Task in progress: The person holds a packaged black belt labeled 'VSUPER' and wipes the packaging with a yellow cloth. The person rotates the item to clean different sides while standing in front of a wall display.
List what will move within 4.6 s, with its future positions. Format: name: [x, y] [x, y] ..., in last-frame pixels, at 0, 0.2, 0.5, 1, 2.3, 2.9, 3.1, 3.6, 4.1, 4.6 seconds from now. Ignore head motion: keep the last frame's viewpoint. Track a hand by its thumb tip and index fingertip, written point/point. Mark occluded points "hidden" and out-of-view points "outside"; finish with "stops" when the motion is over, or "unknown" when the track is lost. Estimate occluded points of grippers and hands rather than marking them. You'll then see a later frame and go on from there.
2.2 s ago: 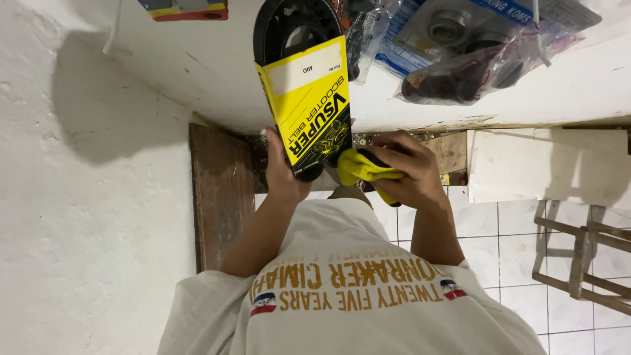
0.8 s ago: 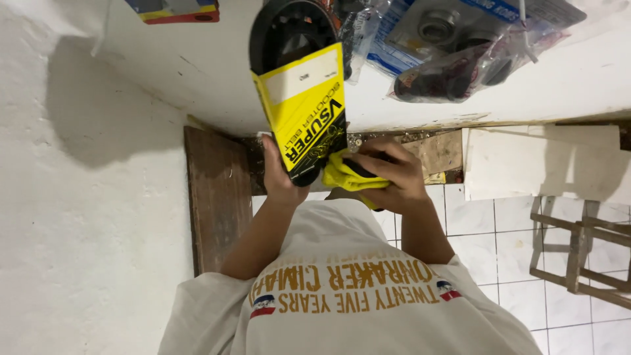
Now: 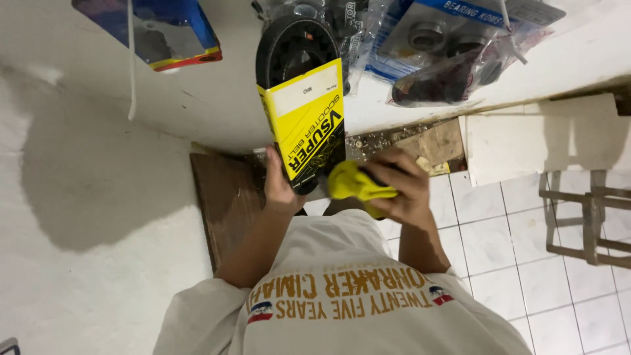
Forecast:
black belt in yellow VSUPER sleeve: [305, 106] [316, 99] [325, 82] [319, 73] [323, 99] [308, 95] [314, 99] [333, 109] [337, 103] [328, 97]
yellow cloth: [357, 184] [367, 172] [364, 163] [367, 146] [367, 173] [383, 159] [359, 178] [371, 176] [385, 173] [406, 168]
left hand: [266, 147]/[303, 125] [276, 140]/[309, 120] [284, 118]/[322, 99] [280, 112]/[317, 91] [284, 138]/[324, 116] [271, 133]/[317, 102] [279, 139]/[315, 114] [296, 147]/[330, 123] [303, 142]/[334, 118] [297, 137]/[327, 105]
right hand: [360, 198]/[365, 167] [366, 180]/[370, 152] [370, 174]/[371, 143] [372, 154]/[370, 124] [375, 183]/[369, 153] [385, 174]/[384, 140] [360, 186]/[366, 161] [374, 186]/[379, 157] [387, 183]/[401, 160] [404, 175]/[418, 152]

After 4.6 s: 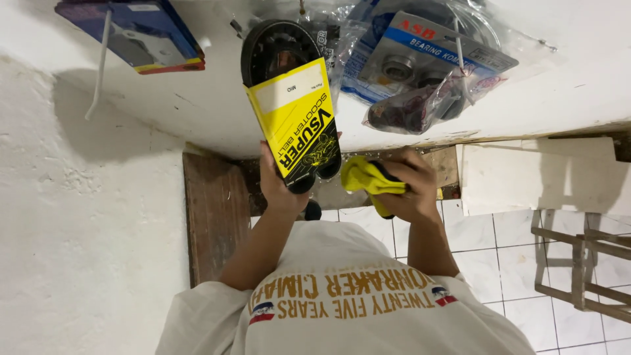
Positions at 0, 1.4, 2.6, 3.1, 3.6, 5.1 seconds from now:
black belt in yellow VSUPER sleeve: [293, 108] [289, 109] [304, 126] [313, 127] [311, 128] [309, 144]
yellow cloth: [369, 178] [326, 185] [349, 201] [348, 181] [338, 188] [343, 187]
left hand: [263, 144]/[292, 116] [268, 153]/[296, 127] [290, 141]/[288, 110] [310, 151]/[301, 116] [305, 145]/[296, 115] [307, 153]/[264, 115]
right hand: [368, 185]/[379, 163] [322, 193]/[332, 174] [347, 206]/[359, 188] [349, 189]/[362, 166] [343, 200]/[348, 172] [341, 197]/[352, 168]

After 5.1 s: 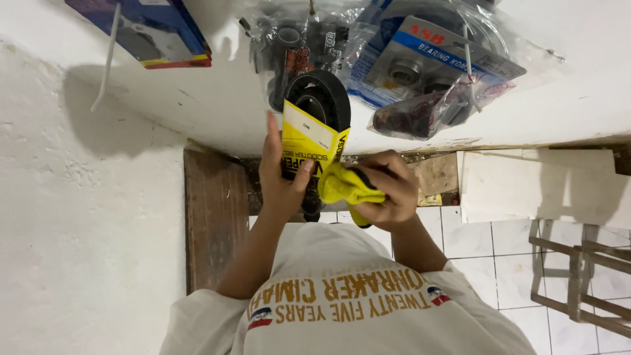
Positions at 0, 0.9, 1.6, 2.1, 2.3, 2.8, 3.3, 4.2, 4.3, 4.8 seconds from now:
black belt in yellow VSUPER sleeve: [314, 144] [340, 220] [328, 182] [319, 182] [318, 200] [316, 223] [310, 196] [311, 163] [303, 156] [307, 147]
yellow cloth: [347, 187] [373, 168] [397, 163] [393, 174] [390, 166] [366, 175] [382, 162] [342, 180] [321, 210] [320, 200]
left hand: [311, 154]/[270, 114] [335, 229]/[337, 187] [327, 188]/[309, 143] [318, 193]/[296, 147] [315, 216]/[306, 168] [313, 237]/[316, 189] [309, 205]/[300, 160] [301, 169]/[284, 135] [291, 163]/[276, 133] [292, 152]/[288, 125]
right hand: [345, 198]/[357, 169] [379, 177]/[362, 157] [397, 176]/[417, 148] [395, 178]/[402, 156] [396, 173]/[391, 144] [375, 185]/[354, 159] [390, 172]/[382, 148] [347, 201]/[357, 165] [327, 219]/[325, 192] [327, 211]/[331, 184]

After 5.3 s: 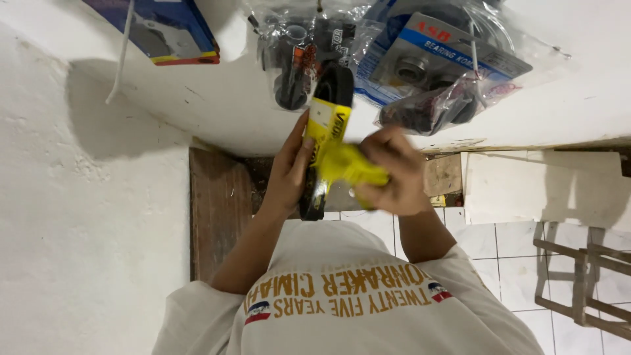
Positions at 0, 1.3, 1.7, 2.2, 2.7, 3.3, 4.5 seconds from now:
black belt in yellow VSUPER sleeve: [324, 138] [283, 138] [262, 135] [288, 136] [281, 135] [286, 131] [327, 155]
yellow cloth: [350, 168] [335, 199] [342, 202] [387, 167] [349, 204] [368, 216] [376, 151]
left hand: [310, 139]/[309, 112] [268, 142]/[287, 130] [260, 149]/[254, 130] [288, 150]/[274, 130] [270, 142]/[279, 125] [276, 141]/[278, 124] [310, 150]/[320, 135]
right hand: [357, 169]/[369, 133] [332, 206]/[349, 194] [345, 206]/[342, 182] [387, 171]/[384, 149] [344, 199]/[358, 189] [366, 227]/[354, 208] [377, 149]/[399, 131]

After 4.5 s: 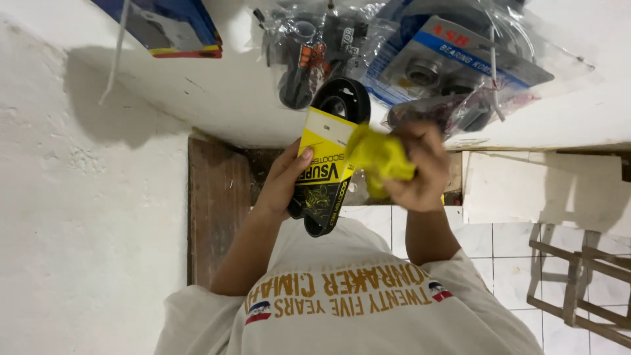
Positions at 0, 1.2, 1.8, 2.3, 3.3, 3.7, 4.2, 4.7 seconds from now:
black belt in yellow VSUPER sleeve: [326, 156] [319, 151] [324, 160] [316, 156] [306, 175] [308, 206] [308, 211] [315, 219]
yellow cloth: [378, 157] [348, 214] [371, 190] [351, 204] [380, 169] [379, 160] [381, 167] [361, 169]
left hand: [308, 151]/[319, 135] [298, 150]/[309, 133] [304, 157]/[314, 136] [292, 152]/[306, 135] [287, 169]/[296, 142] [294, 195]/[309, 167] [296, 200]/[311, 178] [305, 208]/[321, 185]
right hand: [378, 155]/[401, 136] [354, 230]/[340, 202] [366, 211]/[362, 179] [350, 224]/[342, 196] [378, 174]/[382, 147] [391, 162]/[375, 135] [386, 175]/[369, 138] [359, 174]/[357, 158]

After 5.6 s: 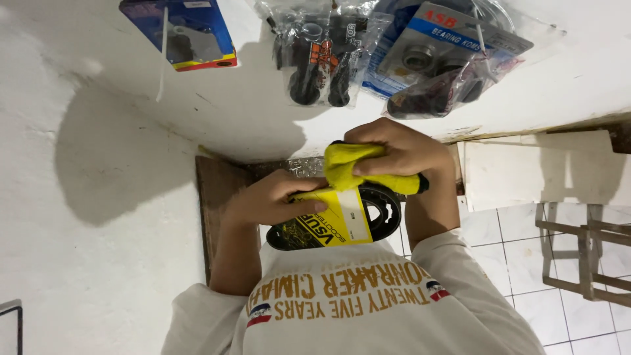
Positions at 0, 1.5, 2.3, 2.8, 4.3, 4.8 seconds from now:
black belt in yellow VSUPER sleeve: [332, 217] [321, 159] [329, 202] [329, 174] [320, 148] [326, 155]
yellow cloth: [362, 167] [389, 150] [367, 151] [395, 128] [372, 164] [385, 135]
left hand: [321, 207]/[332, 190] [294, 158]/[296, 130] [319, 194]/[328, 165] [307, 170]/[310, 142] [297, 154]/[300, 137] [305, 158]/[307, 139]
right hand: [358, 171]/[351, 153] [388, 152]/[386, 129] [364, 158]/[361, 142] [390, 133]/[390, 111] [370, 171]/[381, 149] [381, 138]/[399, 109]

